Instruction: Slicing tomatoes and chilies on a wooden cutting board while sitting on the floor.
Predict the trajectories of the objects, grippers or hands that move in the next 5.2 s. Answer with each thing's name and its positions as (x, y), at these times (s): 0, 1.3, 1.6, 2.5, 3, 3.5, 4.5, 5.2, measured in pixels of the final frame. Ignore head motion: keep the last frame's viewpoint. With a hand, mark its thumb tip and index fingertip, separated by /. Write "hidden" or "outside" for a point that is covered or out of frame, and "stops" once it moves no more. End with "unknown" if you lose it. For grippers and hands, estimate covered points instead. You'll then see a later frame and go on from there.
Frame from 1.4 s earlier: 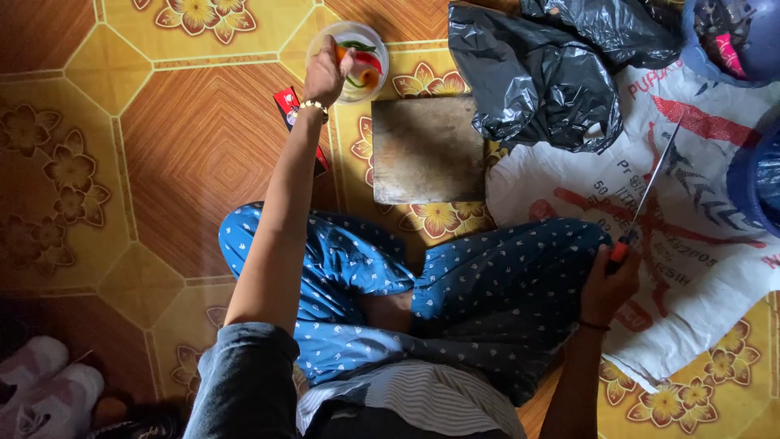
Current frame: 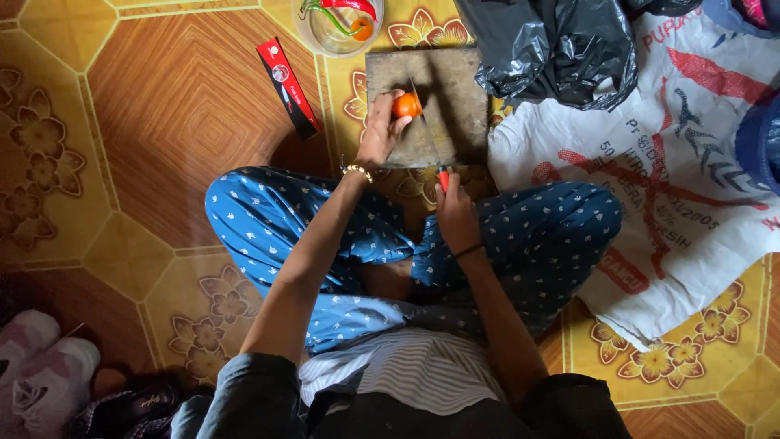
red-handled kitchen knife: (431, 141) (432, 137) (460, 132) (416, 151) (412, 137) (416, 150) (423, 144) (417, 147)
round tomato end piece: hidden (435, 103) (471, 94) (463, 92) stops
left hand: (412, 118)/(404, 89) (402, 125)/(397, 92) (399, 122)/(393, 98) (399, 112)/(391, 94) (398, 111)/(393, 94) (397, 113)/(391, 96) (390, 108)/(386, 94) (392, 108)/(388, 90)
right hand: (438, 185)/(448, 176) (433, 179)/(438, 181) (450, 175)/(455, 171) (423, 192)/(430, 186) (418, 180)/(428, 170) (422, 191)/(431, 182) (429, 191)/(439, 182) (427, 191)/(438, 179)

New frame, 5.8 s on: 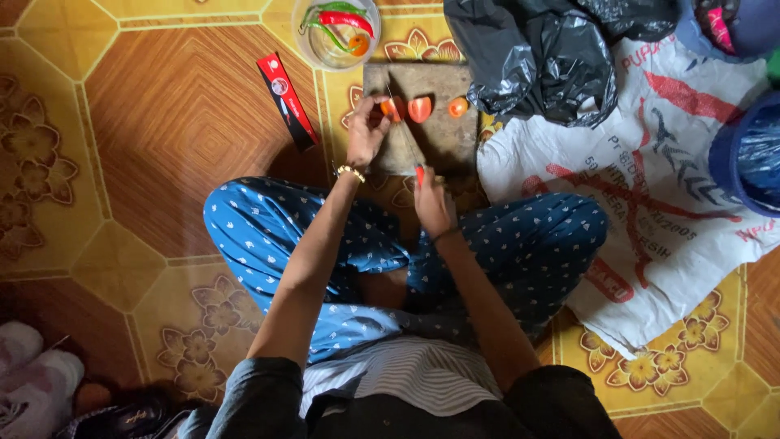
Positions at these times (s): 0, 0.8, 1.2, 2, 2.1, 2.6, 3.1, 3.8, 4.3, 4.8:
red-handled kitchen knife: (408, 137) (421, 152) (417, 156) (421, 154) (420, 153) (412, 156) (413, 157) (412, 157) (411, 157) (409, 149)
left hand: (389, 115)/(388, 96) (390, 120)/(390, 106) (392, 118)/(390, 105) (389, 120)/(387, 109) (390, 118)/(387, 108) (391, 120)/(387, 109) (393, 119)/(390, 109) (393, 122)/(391, 112) (392, 117)/(389, 106) (398, 130)/(394, 117)
right hand: (420, 178)/(428, 172) (427, 194)/(438, 185) (426, 200)/(436, 189) (427, 194)/(437, 187) (427, 196)/(437, 189) (420, 199)/(431, 189) (418, 200)/(430, 188) (419, 199)/(429, 189) (417, 197)/(425, 193) (417, 192)/(427, 184)

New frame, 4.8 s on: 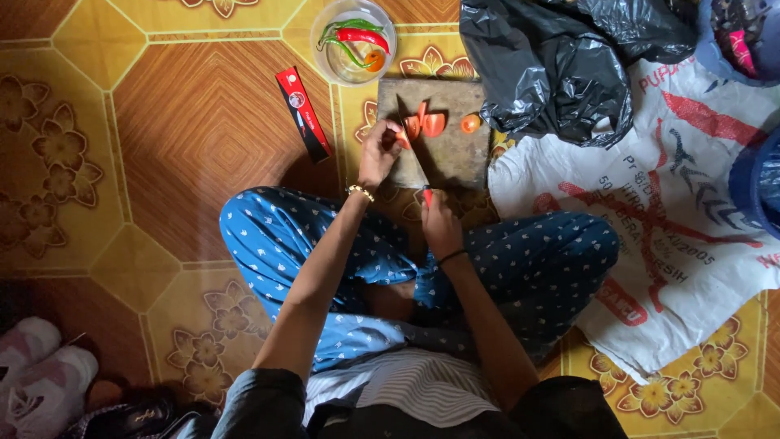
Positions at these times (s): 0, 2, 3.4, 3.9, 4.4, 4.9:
red-handled kitchen knife: (417, 162) (470, 175) (420, 163) (420, 175) (418, 166) (421, 167)
left hand: (406, 143)/(403, 130) (445, 142)/(450, 131) (399, 145)/(395, 134) (405, 133)/(399, 128) stops
right hand: (424, 205)/(434, 197) (464, 216)/(463, 222) (416, 200)/(426, 197) (426, 217)/(437, 208) (422, 206)/(434, 195) (427, 208)/(437, 198)

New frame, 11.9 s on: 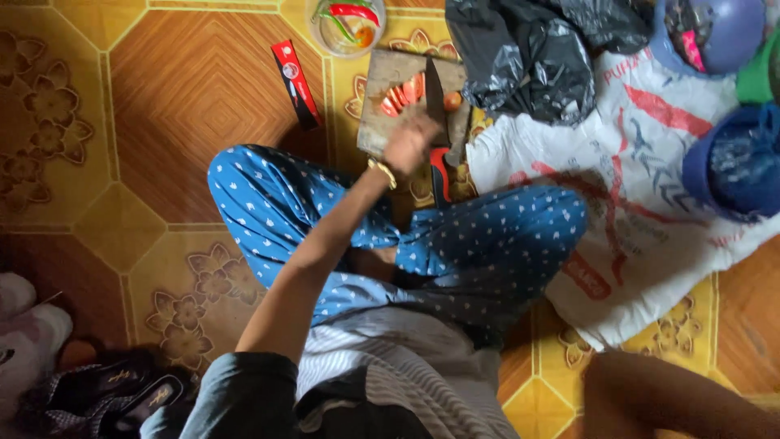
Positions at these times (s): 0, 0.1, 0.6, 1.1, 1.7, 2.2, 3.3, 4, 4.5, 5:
red-handled kitchen knife: (438, 128) (438, 128) (431, 131) (437, 118) (439, 116) stops
left hand: (428, 128)/(437, 118) (421, 143)/(431, 127) (398, 127)/(384, 90) (410, 112)/(410, 67) (412, 115)/(413, 81) (402, 115)/(393, 83) (405, 109)/(398, 88) (413, 117)/(396, 86) (409, 121)/(398, 99) (408, 120)/(399, 106)

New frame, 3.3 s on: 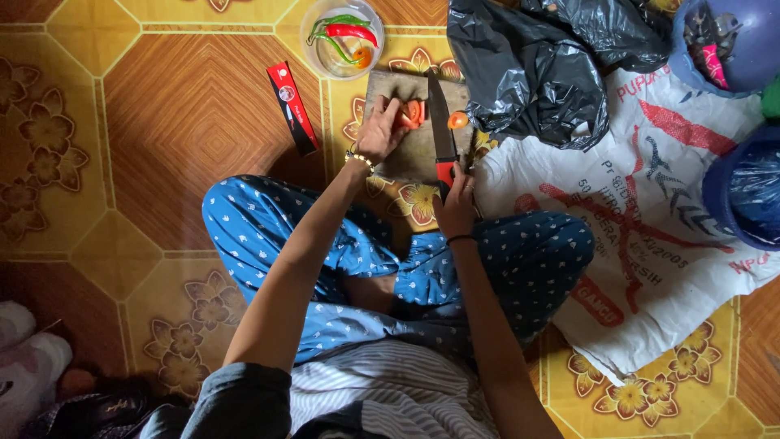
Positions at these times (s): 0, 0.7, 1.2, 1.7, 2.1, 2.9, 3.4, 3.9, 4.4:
red-handled kitchen knife: (444, 138) (443, 138) (444, 138) (445, 137) (445, 137) (478, 155) stops
tomato: (409, 115) (411, 118) (411, 118) (412, 118) (403, 121) (369, 160) (362, 175) (435, 162) (606, 136)
lavender plastic bowl with scraps: (729, 40) (729, 40) (729, 40) (729, 40) (729, 40) (711, 39) (735, 71) (656, 156) (661, 148)
left hand: (406, 130)/(399, 111) (415, 139)/(396, 108) (411, 141)/(399, 120) (410, 141)/(401, 127) (401, 113)/(393, 120) (366, 138)/(369, 147) (353, 156)/(357, 161) (431, 144)/(436, 146) (608, 125)/(610, 122)
right hand: (434, 195)/(456, 161) (434, 195)/(456, 162) (435, 194)/(457, 160) (434, 196)/(456, 161) (436, 195)/(455, 160) (684, 85)/(667, 89) (689, 126)/(691, 130) (642, 196)/(634, 205) (587, 262)/(620, 260)

